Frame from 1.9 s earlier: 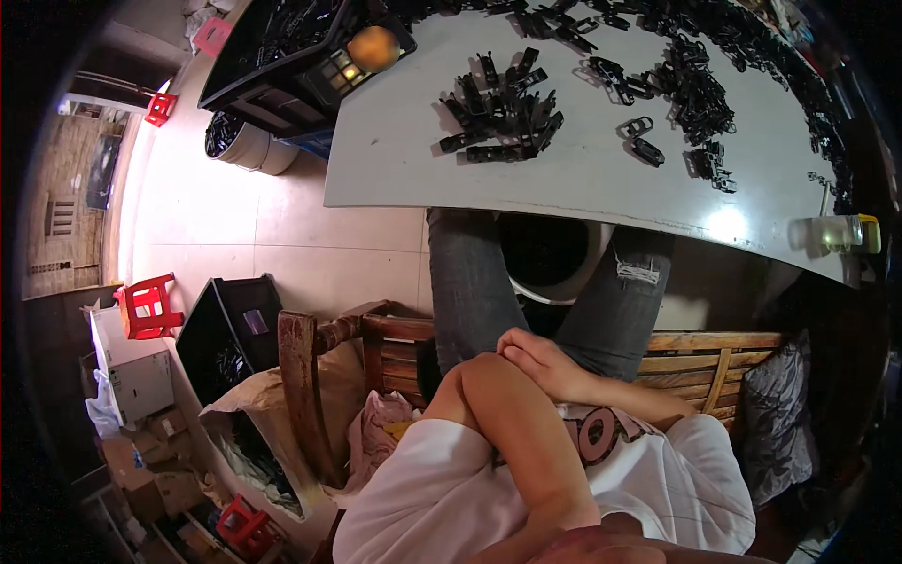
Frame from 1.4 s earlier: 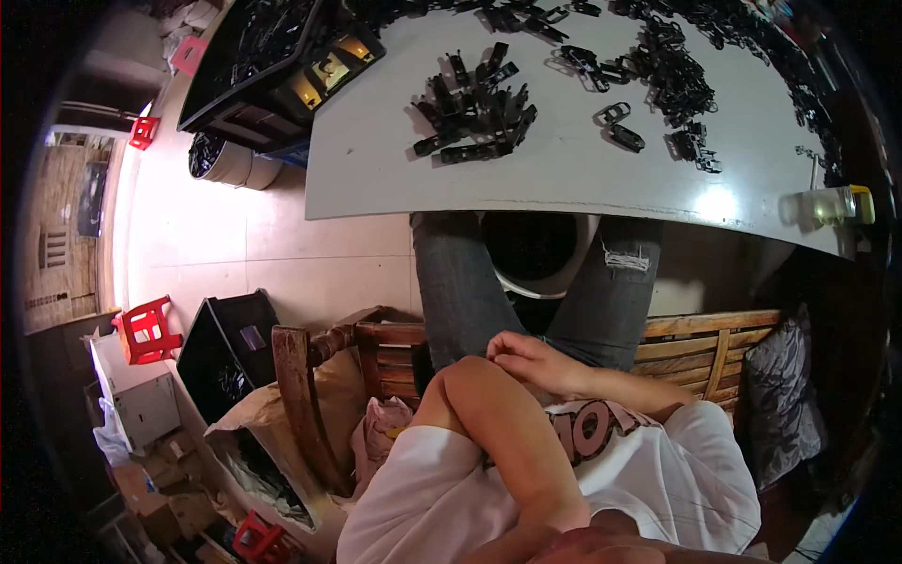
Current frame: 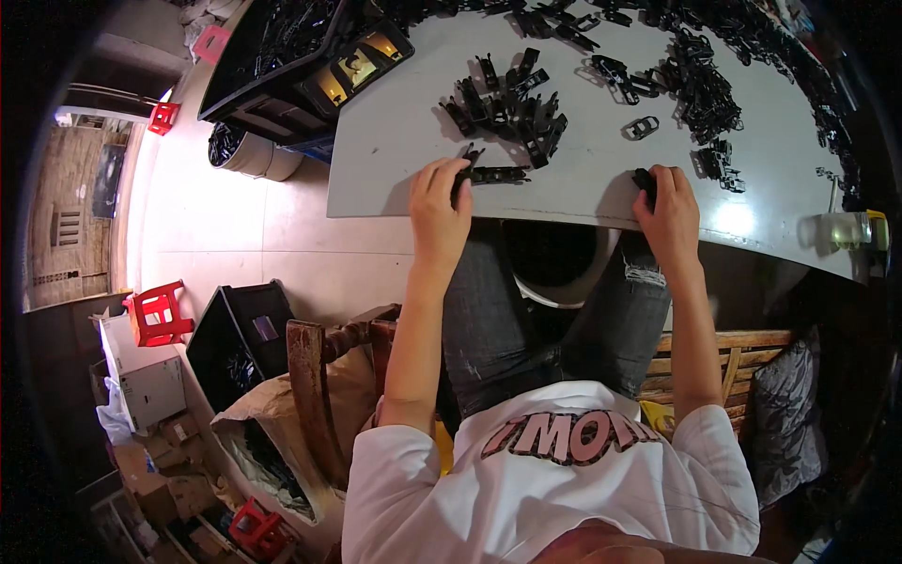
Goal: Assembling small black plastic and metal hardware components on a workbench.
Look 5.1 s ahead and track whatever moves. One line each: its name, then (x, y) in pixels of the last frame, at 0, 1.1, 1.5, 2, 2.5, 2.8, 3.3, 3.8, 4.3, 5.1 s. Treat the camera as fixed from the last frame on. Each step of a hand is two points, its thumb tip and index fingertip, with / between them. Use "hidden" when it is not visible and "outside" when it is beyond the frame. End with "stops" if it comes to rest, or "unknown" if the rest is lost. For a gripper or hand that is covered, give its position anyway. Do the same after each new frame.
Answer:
long black plastic lever: (464, 172) (554, 227) (571, 242) hidden hidden hidden hidden hidden hidden hidden
long black plastic lever: (499, 175) (499, 175) (499, 175) (499, 175) (505, 173) (528, 200) (554, 204) (562, 203) (522, 229) hidden
black oval plastic frame: (644, 183) (623, 224) (611, 245) hidden hidden hidden hidden hidden hidden hidden
black oval plastic frame: (640, 128) (640, 128) (640, 128) (640, 128) (640, 128) (624, 172) (599, 193) (592, 214) hidden hidden
small black metal clip: hidden hidden hidden (618, 98) (602, 178) (601, 178) (582, 195) hidden hidden hidden
left hand: (462, 183)/(462, 159) (568, 233)/(564, 206) (565, 245)/(564, 225) (483, 221)/(491, 223) (479, 188)/(483, 168) (503, 199)/(508, 191) (539, 190)/(537, 195) (570, 213)/(564, 190) (502, 196)/(516, 187) (526, 184)/(522, 165)
right hand: (647, 189)/(654, 168) (584, 249)/(580, 214) (583, 264)/(596, 255) (620, 104)/(631, 101) (649, 142)/(644, 124) (616, 181)/(621, 159) (594, 205)/(595, 180) (582, 225)/(589, 201) (635, 156)/(636, 142) (590, 115)/(598, 105)

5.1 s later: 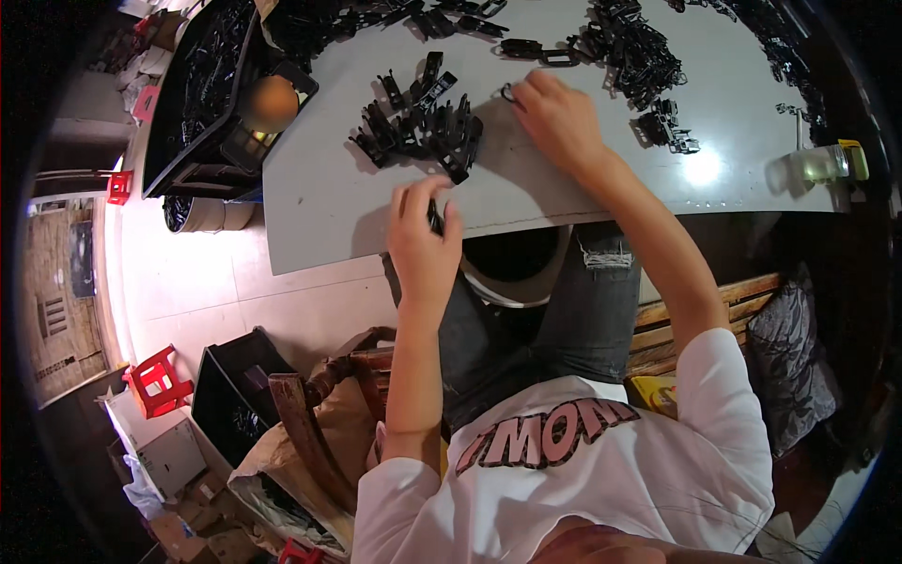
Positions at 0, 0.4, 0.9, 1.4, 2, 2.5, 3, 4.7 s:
small black metal clip: (510, 94) (533, 138) (533, 138) (520, 168) (540, 160) (527, 176) (463, 201) hidden
black oval plastic frame: (558, 58) (560, 55) (579, 87) (597, 122) (595, 131) (576, 147) (554, 167) hidden
long black plastic lever: (454, 165) (436, 169) (405, 197) (454, 218) (471, 223) (481, 212) (467, 249) (486, 253)
left hand: (451, 200)/(443, 183) (448, 178)/(429, 159) (408, 203)/(404, 180) (425, 225)/(441, 209) (466, 231)/(470, 211) (486, 217)/(486, 197) (463, 245)/(433, 206) (498, 248)/(494, 221)
right hand: (512, 105)/(519, 93) (563, 53)/(561, 40) (579, 127)/(566, 109) (530, 177)/(519, 155) (625, 127)/(607, 112) (564, 183)/(561, 169) (552, 167)/(554, 146) (524, 262)/(517, 231)

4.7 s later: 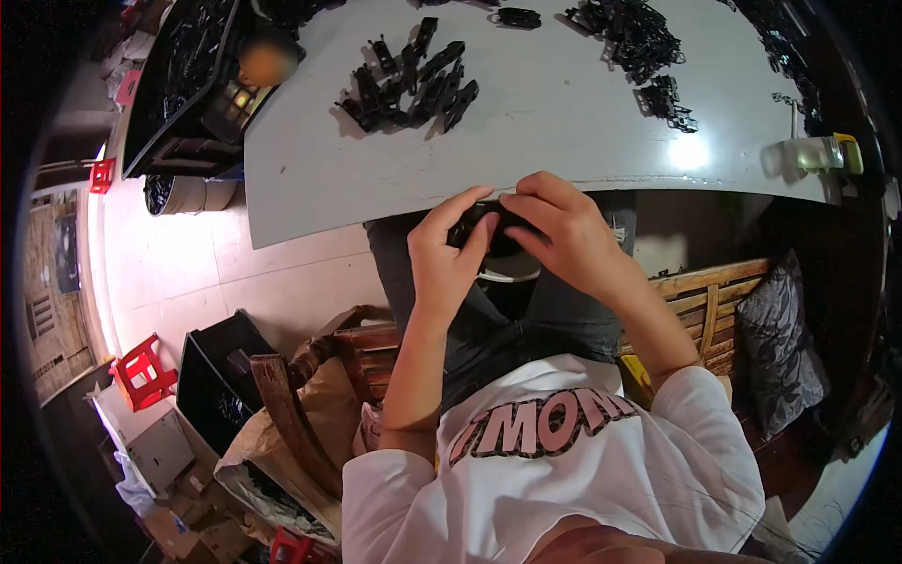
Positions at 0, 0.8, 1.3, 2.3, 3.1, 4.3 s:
small black metal clip: hidden (665, 139) (580, 144) (550, 128) (531, 142) hidden
black oval plastic frame: (517, 17) (517, 17) (517, 17) (533, 53) (547, 146) (545, 179)
long black plastic lever: (459, 104) (459, 104) (459, 104) (471, 138) (499, 155) (511, 166)
left hand: (488, 217)/(484, 188) (502, 198)/(511, 181) (503, 166)/(510, 145) (466, 137)/(455, 112) (497, 159)/(483, 140) (513, 168)/(511, 148)
right hand: (516, 232)/(509, 199) (664, 136)/(672, 130) (601, 146)/(598, 125) (538, 67)/(542, 47) (538, 146)/(546, 128) (529, 191)/(544, 186)

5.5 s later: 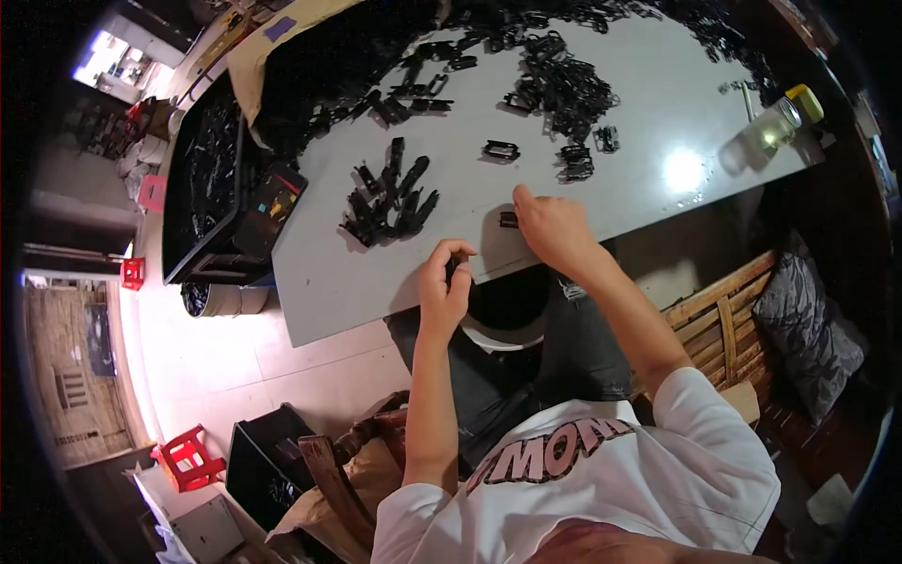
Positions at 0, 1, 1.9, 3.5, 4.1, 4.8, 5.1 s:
black oval plastic frame: (500, 151) (503, 214) (507, 241) hidden hidden hidden hidden
small black metal clip: (510, 220) (475, 234) hidden hidden hidden hidden hidden
long black plastic lever: (452, 264) (444, 247) (468, 243) (482, 232) (480, 241) (480, 263) (437, 259)
small black metal clip: hidden hidden hidden hidden (581, 162) (509, 205) (509, 205)
left hand: (462, 262)/(468, 253) (454, 236)/(452, 232) (472, 245)/(472, 227) (500, 227)/(496, 210) (476, 241)/(475, 228) (479, 261)/(476, 251) (446, 245)/(437, 237)
right hand: (520, 209)/(525, 199) (511, 220)/(506, 200) (491, 262)/(501, 240) unknown

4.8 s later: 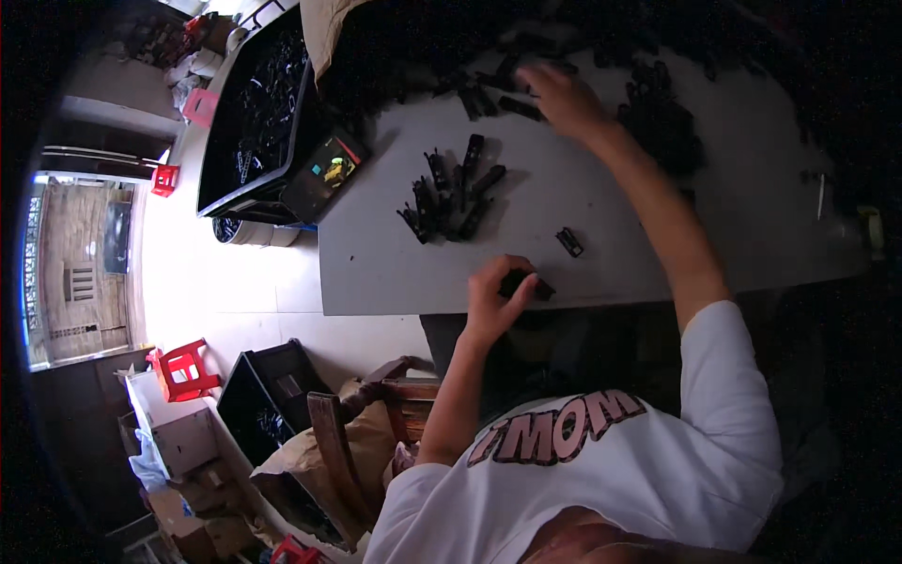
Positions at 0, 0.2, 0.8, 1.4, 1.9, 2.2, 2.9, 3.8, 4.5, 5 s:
long black plastic lever: (524, 283) (485, 272) hidden hidden hidden hidden hidden hidden hidden hidden
black oval plastic frame: hidden (599, 208) (571, 240) (533, 288) (564, 332) hidden hidden hidden hidden hidden
long black plastic lever: (475, 217) (475, 217) (489, 223) (495, 284) (525, 327) (519, 326) hidden hidden hidden hidden
long black plastic lever: (488, 180) (488, 180) (488, 180) (488, 180) (488, 180) (488, 180) hidden (508, 269) (530, 314) (522, 316)
small black metal clip: hidden hidden hidden hidden hidden hidden (581, 246) (543, 274) stops
small black metal clip: hidden hidden hidden hidden hidden hidden (632, 209) (632, 209) (591, 237) (611, 245)
black oval plastic frame: hidden hidden hidden hidden hidden hidden hidden (571, 196) (584, 213) (584, 213)
left hand: (524, 281)/(523, 271) (497, 260)/(490, 250) (482, 242)/(479, 219) (498, 283)/(503, 272) (532, 337)/(538, 294) (524, 339)/(529, 306) (497, 191)/(504, 160) (500, 277)/(500, 255) (541, 322)/(546, 299) (529, 324)/(532, 301)
right hand: (529, 101)/(519, 78) (594, 215)/(599, 191) (571, 244)/(581, 232) (533, 293)/(521, 272) (547, 349)/(559, 326) (609, 274)/(620, 259) (598, 226)/(598, 218) (583, 193)/(590, 186) (593, 245)/(602, 229) (623, 238)/(633, 256)

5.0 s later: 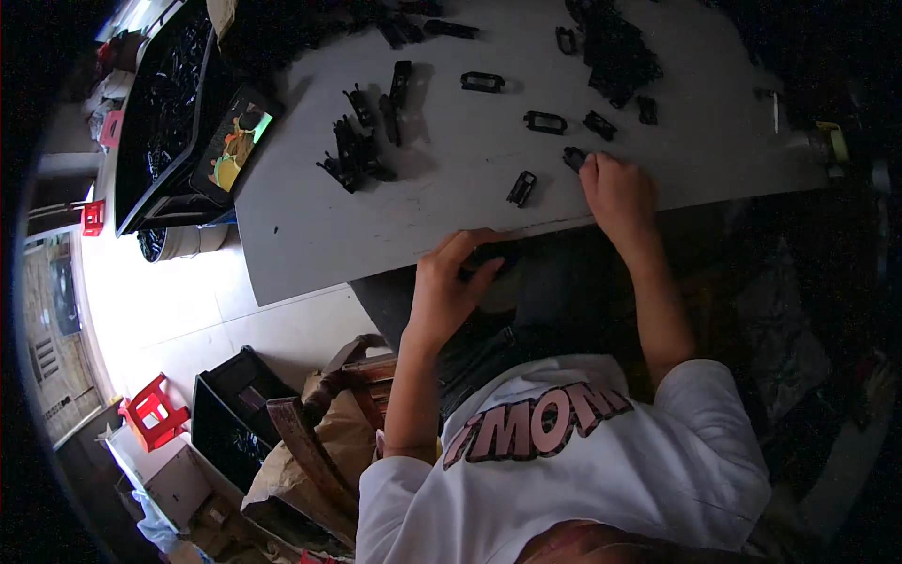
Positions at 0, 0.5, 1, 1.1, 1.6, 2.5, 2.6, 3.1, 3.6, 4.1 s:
long black plastic lever: (486, 257) (477, 228) (487, 180) (459, 173) hidden hidden hidden hidden hidden hidden
small black metal clip: (521, 188) (521, 188) (521, 188) (521, 188) (501, 179) (466, 166) (467, 166) (473, 167) stops
small black metal clip: (576, 159) (520, 188) stops
small black metal clip: (600, 125) (585, 115) (555, 114) (546, 114) (476, 134) (482, 125) (482, 125) (492, 128) (500, 131) (501, 130)
left hand: (496, 264)/(494, 237) (484, 222)/(476, 208) (516, 175)/(505, 166) (488, 160)/(478, 165) (459, 153)/(431, 174) (459, 168)/(442, 149) (468, 145)/(457, 126) (481, 117)/(467, 107) (479, 134)/(484, 108) (511, 212)/(495, 192)
right hand: (584, 156)/(596, 175) (589, 129)/(598, 126) (555, 145)/(540, 150) (556, 113)/(537, 119) (475, 100)/(490, 106) (582, 170)/(591, 145) (587, 168)/(594, 138) (620, 157)/(600, 134) (596, 172)/(583, 156) (583, 168)/(579, 146)

